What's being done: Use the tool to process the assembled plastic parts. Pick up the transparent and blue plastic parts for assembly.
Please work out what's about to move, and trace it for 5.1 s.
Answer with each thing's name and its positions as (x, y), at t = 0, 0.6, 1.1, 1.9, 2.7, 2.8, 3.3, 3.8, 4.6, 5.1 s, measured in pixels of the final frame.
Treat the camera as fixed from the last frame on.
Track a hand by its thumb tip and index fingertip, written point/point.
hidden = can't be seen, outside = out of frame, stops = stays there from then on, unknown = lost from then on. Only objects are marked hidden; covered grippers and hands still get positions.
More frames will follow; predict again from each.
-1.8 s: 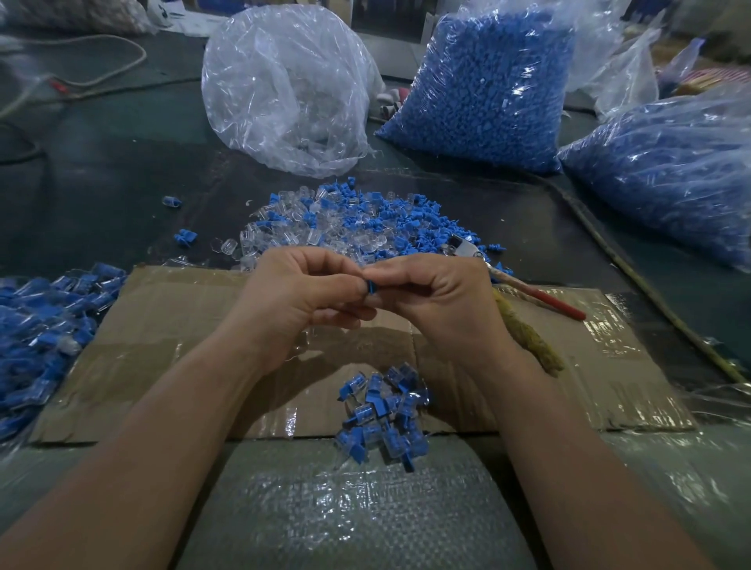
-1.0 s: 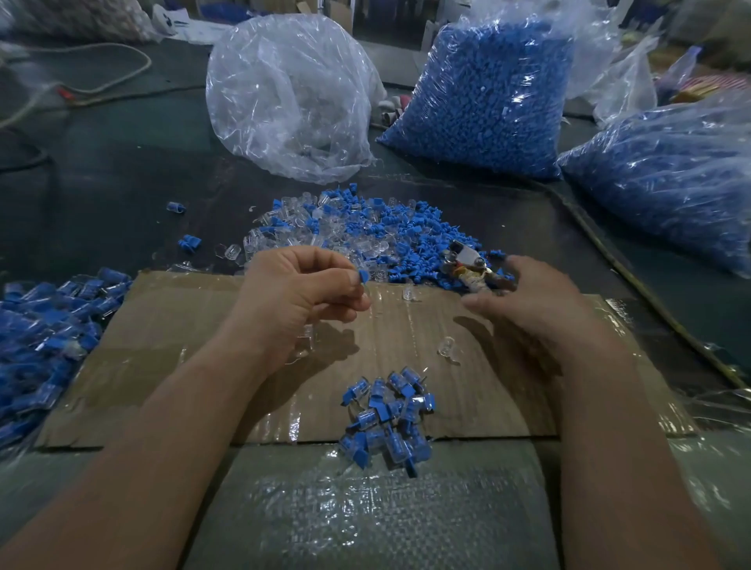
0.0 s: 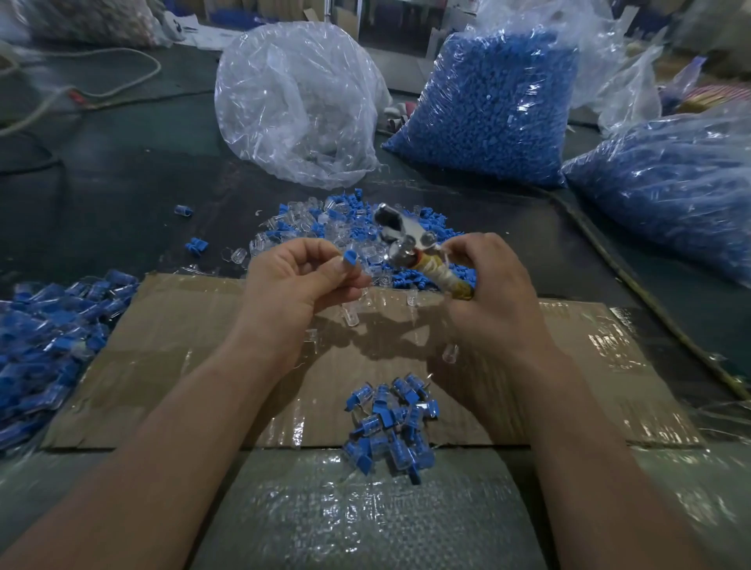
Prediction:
pliers with red and yellow handles: (447, 277) (427, 293) (424, 297) (483, 272) (496, 292) (494, 295) (492, 298) (507, 303) stops
assembled blue and clear plastic part: (350, 257) (351, 253) (351, 257) (399, 319) hidden hidden hidden hidden hidden hidden
clear plastic housing: (350, 315) (350, 315) (350, 315) hidden (354, 309) (357, 313) (356, 291) (363, 294) (364, 290) (364, 287)
small blue plastic part: hidden hidden hidden hidden hidden hidden hidden (431, 293) (418, 280) (406, 269)
left hand: (350, 266)/(348, 259) (354, 262)/(350, 253) (351, 264)/(351, 256) (390, 322)/(399, 313) (375, 311)/(365, 276) (376, 314)/(365, 285) (350, 291)/(362, 263) (370, 290)/(367, 285) (363, 282)/(361, 280) (370, 299)/(375, 273)
right hand: (449, 288)/(438, 253) (414, 305)/(413, 272) (417, 309)/(416, 292) (453, 286)/(486, 267) (462, 307)/(511, 284) (460, 309)/(509, 287) (458, 312)/(500, 256) (422, 297)/(428, 273) (441, 256)/(438, 251) (404, 268)/(408, 264)

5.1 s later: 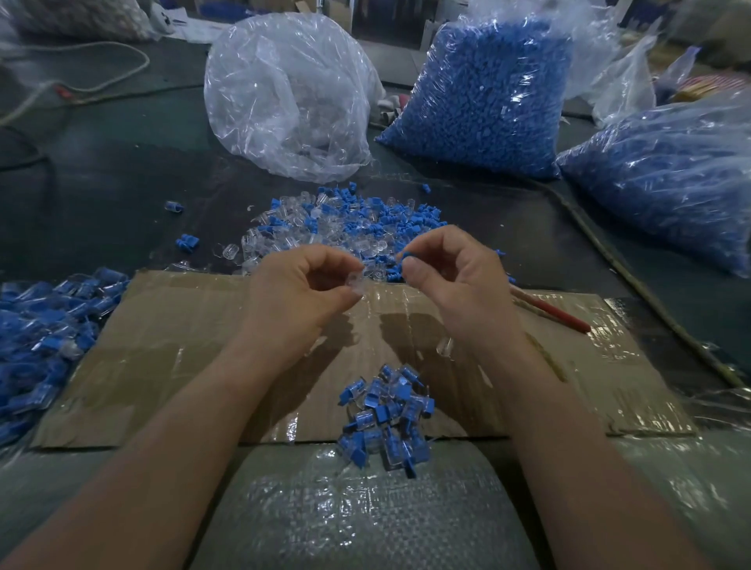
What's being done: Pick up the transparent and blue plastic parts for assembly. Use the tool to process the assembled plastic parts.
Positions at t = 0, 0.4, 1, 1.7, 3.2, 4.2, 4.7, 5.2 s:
pliers with red and yellow handles: (516, 294) (516, 294) (516, 294) (516, 294) (516, 294) (516, 294) (516, 294) (491, 296)
small blue plastic part: (398, 262) (372, 272) (371, 275) (378, 277) (366, 278) (369, 287) (362, 278) (362, 274)
left hand: (362, 293)/(366, 266) (369, 291)/(377, 269) (369, 286)/(375, 264) (360, 284)/(374, 271) (362, 284)/(360, 282) (368, 297)/(368, 293) (358, 285)/(356, 279) (354, 286)/(354, 278)
right hand: (397, 261)/(400, 256) (371, 276)/(373, 269) (371, 282)/(368, 273) (377, 282)/(361, 258) (361, 304)/(358, 265) (363, 299)/(358, 265) (458, 299)/(501, 251) (470, 317)/(495, 290)

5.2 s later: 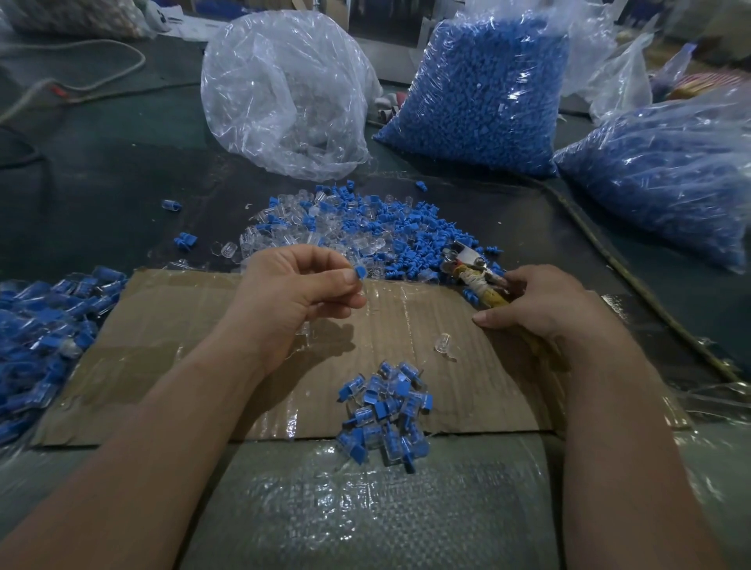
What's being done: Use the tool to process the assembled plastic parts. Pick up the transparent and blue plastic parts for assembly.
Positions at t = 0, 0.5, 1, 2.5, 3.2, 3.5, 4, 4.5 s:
pliers with red and yellow handles: (488, 291) (464, 252) (414, 278) (475, 255) (495, 274) (495, 281) (487, 287) (506, 289)
small blue plastic part: (360, 271) (346, 253) (339, 241) (395, 331) hidden hidden hidden hidden
clear plastic housing: hidden hidden hidden hidden hidden hidden (321, 292) (349, 275)
left hand: (353, 284)/(352, 276) (342, 265)/(343, 257) (342, 251)/(338, 243) (391, 324)/(399, 320) (338, 270)/(344, 250) (337, 279)/(320, 234) (326, 279)/(325, 271) (340, 263)/(341, 265)
right hand: (468, 314)/(493, 287) (460, 268)/(461, 235) (409, 290)/(404, 253) (450, 272)/(477, 246) (467, 290)/(508, 268) (462, 295)/(510, 269) (452, 300)/(501, 275) (461, 253)/(485, 230)

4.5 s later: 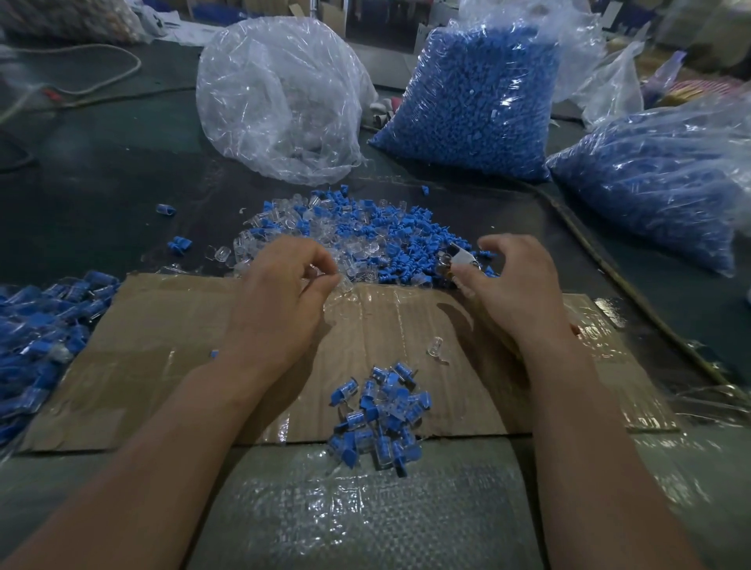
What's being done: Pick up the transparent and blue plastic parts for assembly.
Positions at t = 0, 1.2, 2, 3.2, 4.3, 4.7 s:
clear plastic housing: (341, 280) hidden (342, 269) (351, 282) (354, 287) (354, 290)
small blue plastic part: hidden (387, 285) (397, 261) (360, 278) (366, 279) (361, 288)
left hand: (333, 268)/(334, 269) (348, 276)/(352, 277) (336, 262)/(343, 265) (356, 285)/(358, 273) (349, 287)/(360, 279) (357, 296)/(354, 289)
right hand: (453, 257)/(478, 234) (394, 273)/(383, 272) (394, 254)/(391, 250) (350, 290)/(346, 263) (361, 293)/(360, 267) (357, 302)/(351, 261)

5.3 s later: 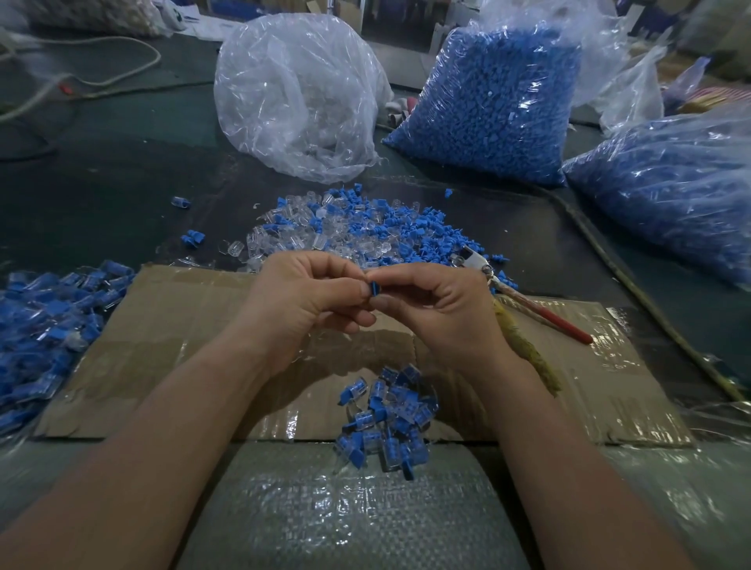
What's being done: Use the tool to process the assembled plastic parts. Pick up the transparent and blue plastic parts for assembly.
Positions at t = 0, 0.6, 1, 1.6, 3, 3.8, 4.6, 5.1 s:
pliers with red and yellow handles: (501, 299) (493, 302) (487, 252) (415, 283) (470, 267) (482, 291) (501, 298) (501, 298)
small blue plastic part: (374, 289) (363, 274) (351, 263) (341, 242) (387, 294) hidden hidden hidden
clear plastic housing: hidden hidden hidden hidden hidden (335, 289) (341, 266) (348, 269)
left hand: (372, 298)/(368, 289) (359, 282)/(358, 277) (348, 273)/(346, 266) (342, 250)/(336, 244) (377, 306)/(374, 302) (342, 285)/(340, 254) (335, 260)/(341, 235) (345, 265)/(349, 241)
right hand: (368, 302)/(364, 259) (476, 337)/(509, 290) (490, 295)/(480, 258) (423, 304)/(407, 259) (451, 284)/(474, 249) (453, 302)/(500, 278) (451, 283)/(493, 248) (389, 280)/(385, 246)

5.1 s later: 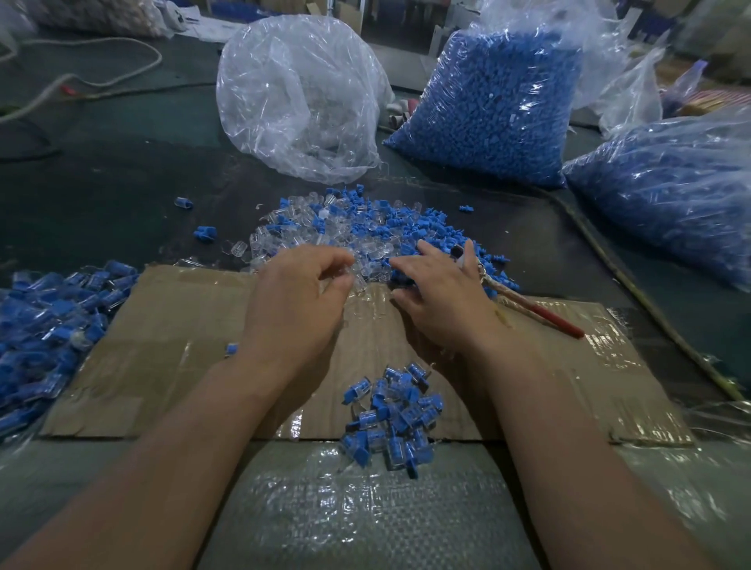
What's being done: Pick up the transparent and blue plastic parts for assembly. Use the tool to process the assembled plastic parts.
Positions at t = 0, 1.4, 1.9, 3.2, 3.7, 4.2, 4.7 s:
clear plastic housing: (351, 269) (367, 287) (372, 283) (372, 287) (374, 288) hidden hidden
left hand: (349, 265)/(352, 241) (373, 293)/(382, 272) (381, 295)/(383, 270) (373, 289)/(370, 288) (378, 298)/(371, 290) (374, 291)/(372, 290) (367, 280)/(365, 278)
right hand: (391, 280)/(387, 247) (375, 281)/(377, 276) (373, 297)/(383, 282) (367, 306)/(366, 274) (379, 294)/(376, 262) (373, 300)/(379, 254) (459, 322)/(499, 279)

